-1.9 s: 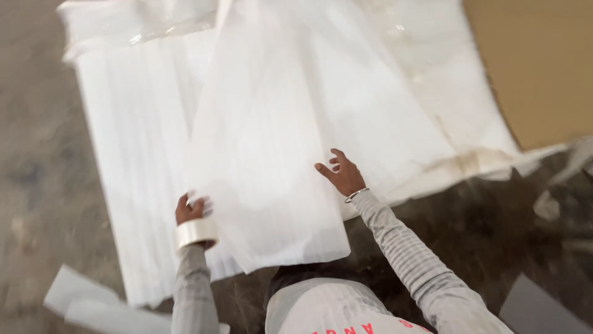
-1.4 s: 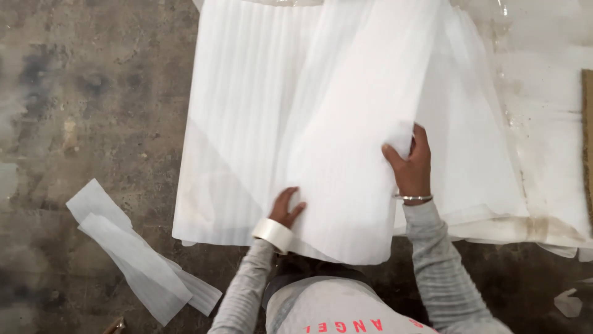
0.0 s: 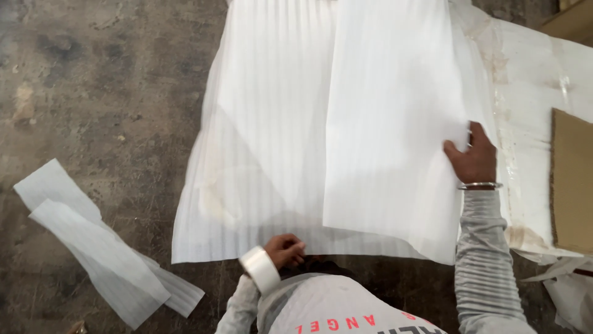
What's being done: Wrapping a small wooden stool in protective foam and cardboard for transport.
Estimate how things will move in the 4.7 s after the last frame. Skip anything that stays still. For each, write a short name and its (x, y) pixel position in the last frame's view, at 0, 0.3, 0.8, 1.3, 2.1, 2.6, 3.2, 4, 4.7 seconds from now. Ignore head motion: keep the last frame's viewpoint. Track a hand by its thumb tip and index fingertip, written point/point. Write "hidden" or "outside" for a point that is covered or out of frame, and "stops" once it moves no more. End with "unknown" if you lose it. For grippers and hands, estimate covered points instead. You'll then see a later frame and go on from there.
large white foam sheet: (329, 135) (288, 141) (281, 136) (325, 138) (270, 125) (293, 126) stops
small white foam sheet: (474, 93) (474, 93) (474, 93) (474, 93) (474, 93) (474, 93) (474, 93) (474, 93) (467, 163)
brown corrugated cardboard sheet: (574, 181) (574, 181) (574, 181) (574, 181) (574, 181) (574, 181) (574, 181) outside outside
left hand: (303, 244)/(302, 245) (288, 222)/(274, 200) (263, 215)/(250, 189) (308, 199)/(302, 183) (233, 215)/(216, 205) unknown
right hand: (441, 144)/(460, 126) (325, 152)/(325, 127) (327, 163)/(352, 149) (360, 163)/(383, 136) (290, 190)/(307, 172) (387, 238)/(387, 230) (545, 287)/(563, 286) (546, 252)/(561, 241) (554, 227)/(542, 219)

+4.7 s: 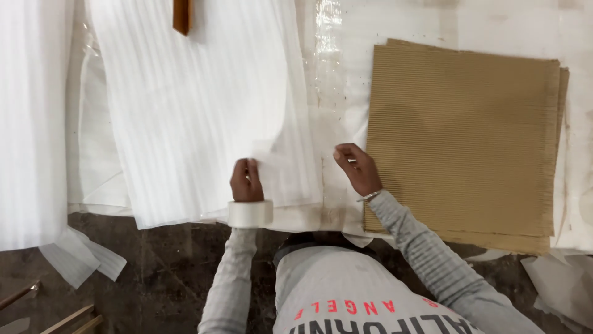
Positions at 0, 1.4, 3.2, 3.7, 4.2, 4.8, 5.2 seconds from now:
small white foam sheet: (199, 102) (426, 141) hidden hidden hidden (467, 106) (467, 106)
wooden stool leg frame: hidden hidden outside outside outside (591, 319) (519, 182)
left hand: (258, 162)/(260, 163) (369, 170)/(361, 150) unknown
right hand: (336, 155)/(339, 146) (516, 206)/(530, 200) outside outside outside (508, 295)/(551, 277) (517, 181)/(513, 177)

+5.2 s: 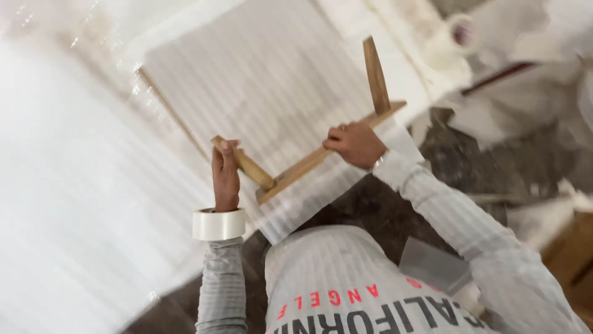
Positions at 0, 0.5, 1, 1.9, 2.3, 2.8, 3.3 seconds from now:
small white foam sheet: (264, 107) (264, 107) (264, 107) (275, 89) (250, 70) (240, 74) (241, 74)
wooden stool leg frame: (332, 150) (296, 117) (289, 116) (294, 114) (294, 114) hidden hidden
left hand: (227, 146)/(238, 150) (262, 182)/(238, 177) (263, 182)/(236, 177) (261, 209)/(266, 209) (189, 158)/(197, 144) (264, 144)/(251, 125) (254, 138)/(255, 119)
right hand: (335, 147)/(329, 146) (297, 118)/(295, 115) (298, 115)/(293, 108) (369, 161)/(348, 139) (333, 35)/(330, 26) (306, 26)/(307, 14) (308, 130)/(312, 118)

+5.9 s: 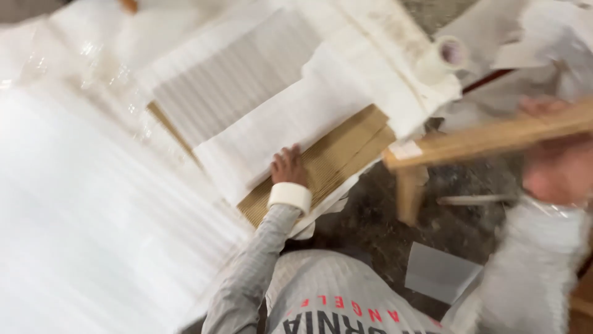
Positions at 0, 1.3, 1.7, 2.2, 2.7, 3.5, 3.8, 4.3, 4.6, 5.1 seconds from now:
small white foam sheet: (264, 107) (264, 107) (264, 107) (264, 107) (264, 107) (264, 107) (236, 66) (251, 65) (252, 84) (271, 81)
wooden stool leg frame: hidden (233, 98) (242, 99) (241, 95) (242, 71) (246, 89) (251, 83) (243, 58) hidden hidden
left hand: (300, 167)/(294, 146) (275, 167)/(262, 138) (279, 163)/(264, 138) (279, 160)/(266, 140) (223, 128)/(211, 121) (194, 118)/(186, 132) (141, 57)/(125, 64) (197, 82)/(201, 72) (202, 140)/(212, 134) (224, 150)/(226, 139)

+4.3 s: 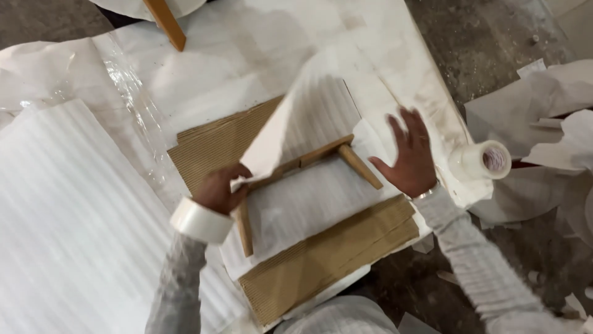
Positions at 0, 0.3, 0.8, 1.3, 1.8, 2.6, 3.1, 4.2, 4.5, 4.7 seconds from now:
small white foam sheet: (301, 172) (303, 197) (326, 190) (312, 192) (319, 204) (316, 215) (315, 225) (307, 202) (299, 189) (299, 189)
brown corrugated cardboard sheet: (324, 250) (324, 250) (324, 250) (324, 250) (324, 250) (324, 250) (315, 233) (295, 196) (289, 188) (286, 196)
left hand: (244, 186)/(248, 175) (238, 245)/(250, 239) (257, 252)/(261, 239) (263, 238)/(260, 233) (253, 240)/(244, 230) (261, 253)/(259, 246) (260, 261)/(257, 252) (241, 244)/(243, 235) (238, 253)/(227, 244) (242, 249)/(237, 254)
right hand: (373, 155)/(397, 113) (354, 157)/(336, 147) (366, 199)/(359, 193) (354, 230)/(345, 203) (362, 239)/(355, 219) (330, 282)/(318, 264) (353, 248)/(333, 238) (341, 207)/(335, 206) (337, 195)/(333, 191) (326, 198)/(327, 195)

